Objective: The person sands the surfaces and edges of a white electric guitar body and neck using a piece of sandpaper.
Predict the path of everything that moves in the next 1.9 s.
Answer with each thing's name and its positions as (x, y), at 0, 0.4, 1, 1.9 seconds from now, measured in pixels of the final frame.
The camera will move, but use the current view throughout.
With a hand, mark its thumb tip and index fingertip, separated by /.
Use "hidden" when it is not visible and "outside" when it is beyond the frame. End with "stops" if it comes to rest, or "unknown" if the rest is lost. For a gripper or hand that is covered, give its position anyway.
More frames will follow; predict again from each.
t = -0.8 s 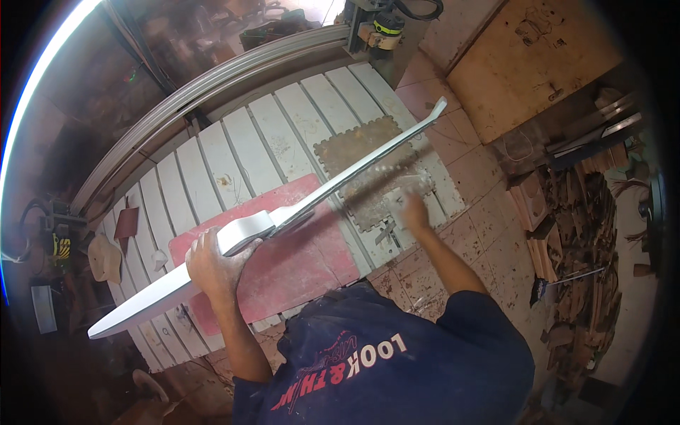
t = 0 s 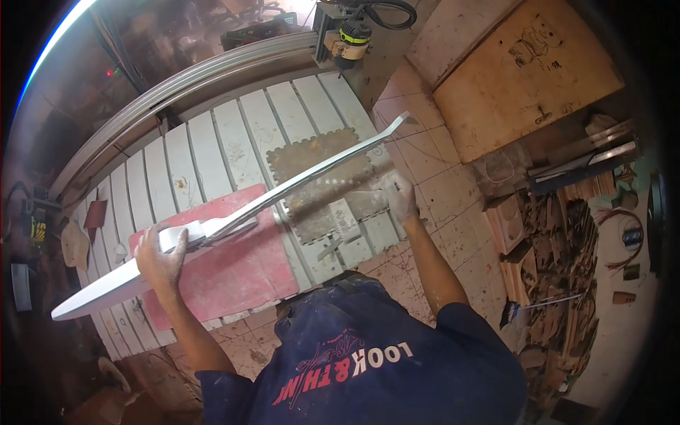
small piece of sandpaper: (391, 178) (410, 123) (404, 126) (421, 108)
right hand: (382, 184)/(382, 188) (409, 123)/(416, 123) (395, 125)/(407, 127) (419, 105)/(426, 107)

